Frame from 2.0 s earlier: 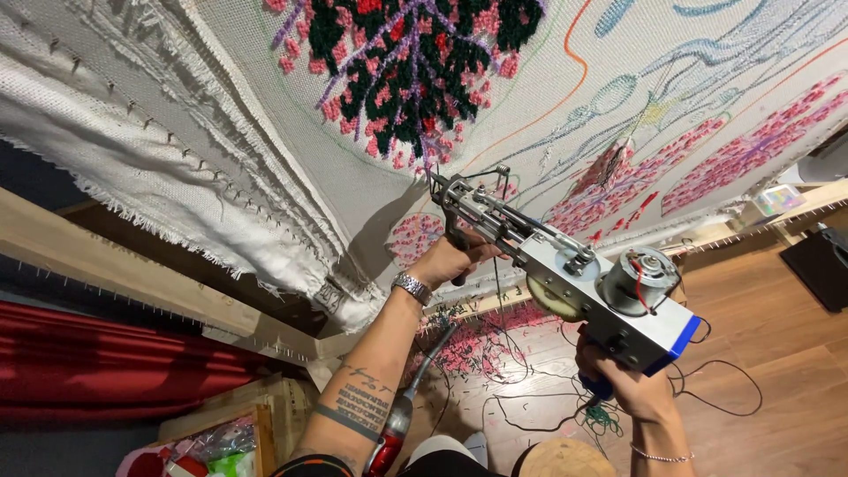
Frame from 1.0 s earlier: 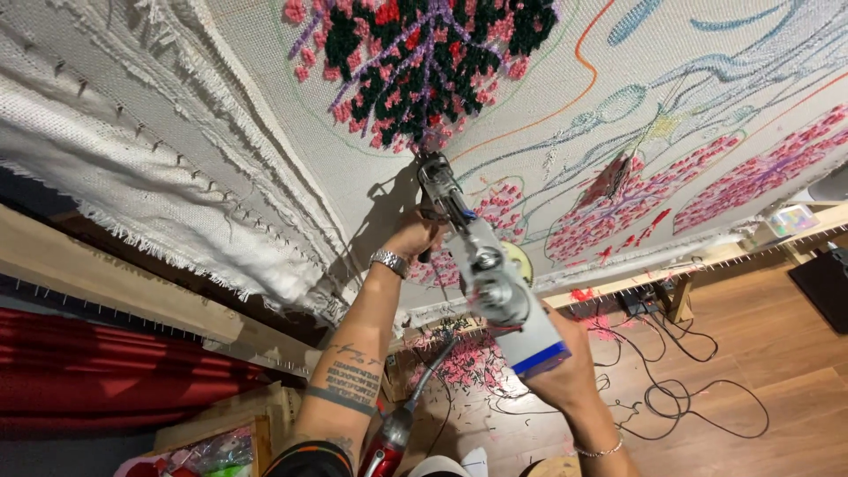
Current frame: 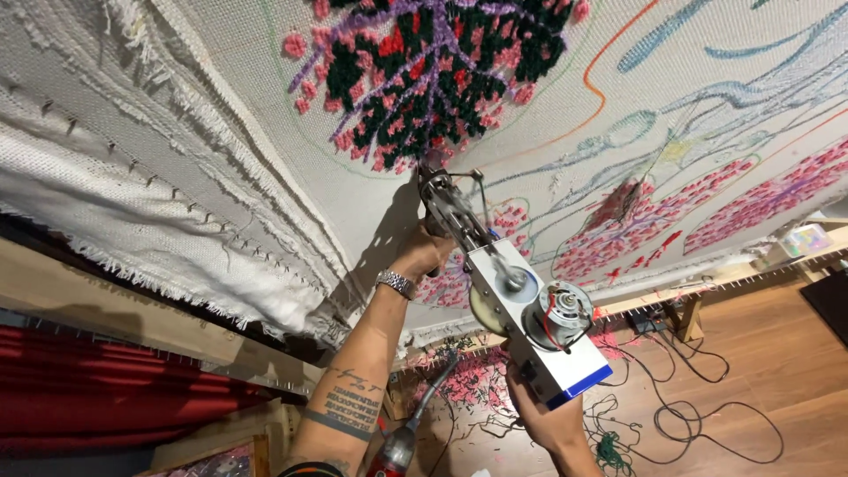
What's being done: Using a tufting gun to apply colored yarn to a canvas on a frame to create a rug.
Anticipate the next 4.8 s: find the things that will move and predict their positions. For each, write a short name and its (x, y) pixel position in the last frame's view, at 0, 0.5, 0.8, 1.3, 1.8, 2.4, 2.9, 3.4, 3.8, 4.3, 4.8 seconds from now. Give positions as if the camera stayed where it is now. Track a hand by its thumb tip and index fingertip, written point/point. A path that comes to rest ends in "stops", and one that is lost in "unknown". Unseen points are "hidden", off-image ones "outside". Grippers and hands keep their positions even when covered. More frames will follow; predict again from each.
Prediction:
tufting gun: (517, 291) (527, 290) (567, 288) (619, 316) (586, 322) (554, 291) (512, 275) (517, 280) (519, 284) (533, 280) (613, 307)
left hand: (452, 240)/(451, 242) (466, 236)/(456, 241) (492, 254)/(488, 255) (531, 279)/(530, 284) (519, 299)/(504, 309) (490, 259)/(481, 268) (459, 243)/(455, 245) (462, 230)/(461, 240) (461, 227)/(475, 220) (465, 235)/(459, 235) (530, 270)/(534, 276)
right hand: (510, 379)/(517, 354) (524, 375)/(524, 362) (568, 381)/(565, 353) (623, 416)/(613, 385) (599, 416)/(599, 393) (560, 378)/(554, 351) (510, 362)/(519, 344) (509, 366)/(514, 350) (510, 372)/(514, 354) (524, 376)/(530, 357) (618, 406)/(614, 387)

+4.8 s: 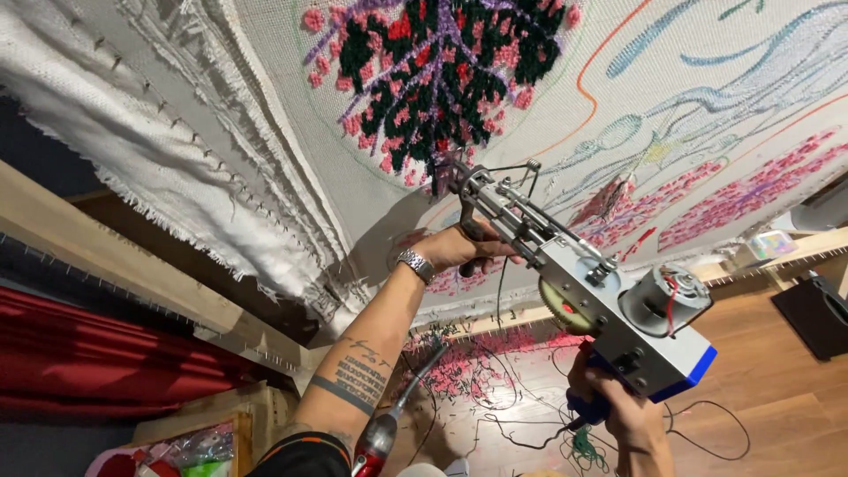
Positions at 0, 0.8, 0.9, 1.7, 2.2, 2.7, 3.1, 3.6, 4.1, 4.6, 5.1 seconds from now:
tufting gun: (586, 286) (625, 312) (626, 315) (624, 314) (609, 314) (605, 316) (602, 315) (598, 312) (594, 307) (590, 300) (586, 292)
left hand: (511, 252)/(515, 259) (424, 188)/(443, 193) (437, 198)/(449, 201) (446, 211)/(439, 212) (448, 191)/(432, 182) (436, 161)/(428, 151) (427, 155)/(426, 153) (439, 188)/(427, 173) (502, 273)/(496, 245) (523, 273)/(519, 278) (522, 272)/(517, 272)
right hand: (589, 376)/(586, 360) (620, 408)/(617, 380) (622, 412)/(616, 378) (617, 409)/(618, 386) (612, 411)/(613, 386) (609, 413)/(608, 384) (609, 410)/(608, 382) (603, 407)/(602, 382) (603, 404)/(600, 379) (600, 396)/(598, 372) (598, 388)/(596, 366)

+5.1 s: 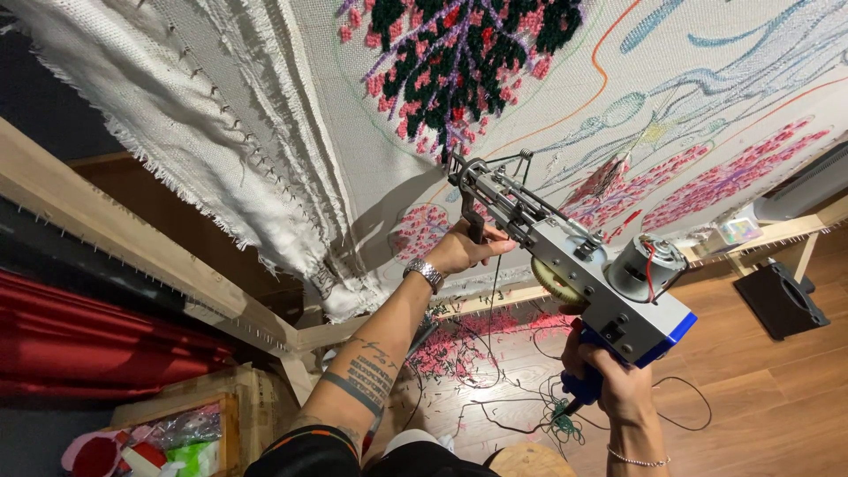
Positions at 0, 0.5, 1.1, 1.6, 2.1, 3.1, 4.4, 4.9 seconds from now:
tufting gun: (575, 262) (539, 237) (508, 234) (521, 234) (525, 236) (612, 258) (524, 231) (531, 234)
left hand: (513, 245)/(509, 247) (489, 214)/(486, 217) (459, 209)/(455, 211) (463, 199)/(458, 207) (469, 201)/(463, 202) (523, 233)/(526, 230) (470, 210)/(464, 221) (481, 198)/(465, 218)
right hand: (586, 350)/(584, 331) (540, 317)/(540, 287) (510, 302)/(516, 284) (520, 301)/(526, 278) (525, 306)/(528, 283) (622, 348)/(619, 324) (531, 309)/(533, 291) (533, 309)/(534, 289)

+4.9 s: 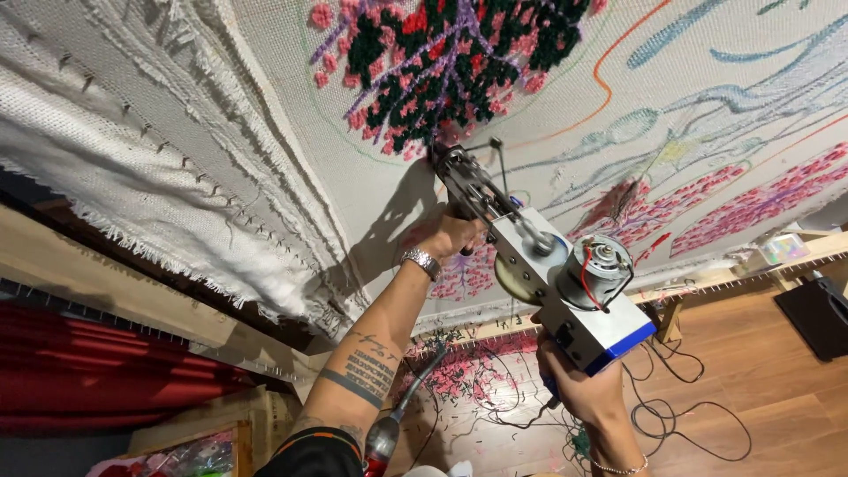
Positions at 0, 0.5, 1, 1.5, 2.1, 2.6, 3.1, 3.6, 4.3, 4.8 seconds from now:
tufting gun: (546, 260) (585, 273) (615, 299) (654, 314) (622, 311) (617, 311) (603, 302) (615, 306) (617, 301) (600, 284)
left hand: (493, 216)/(476, 236) (514, 246)/(507, 251) (534, 267)/(527, 267) (454, 184)/(435, 171) (423, 180)/(423, 180) (445, 170)/(436, 166) (482, 244)/(471, 238) (454, 177)/(446, 167) (462, 224)/(456, 233) (521, 250)/(514, 242)
right hand: (544, 348)/(547, 325) (593, 366)/(593, 344) (625, 397)/(620, 365) (656, 415)/(645, 371) (636, 420)/(625, 372) (627, 417)/(612, 372) (617, 407)/(611, 375) (627, 412)/(619, 381) (626, 409)/(622, 377) (612, 390)/(606, 357)

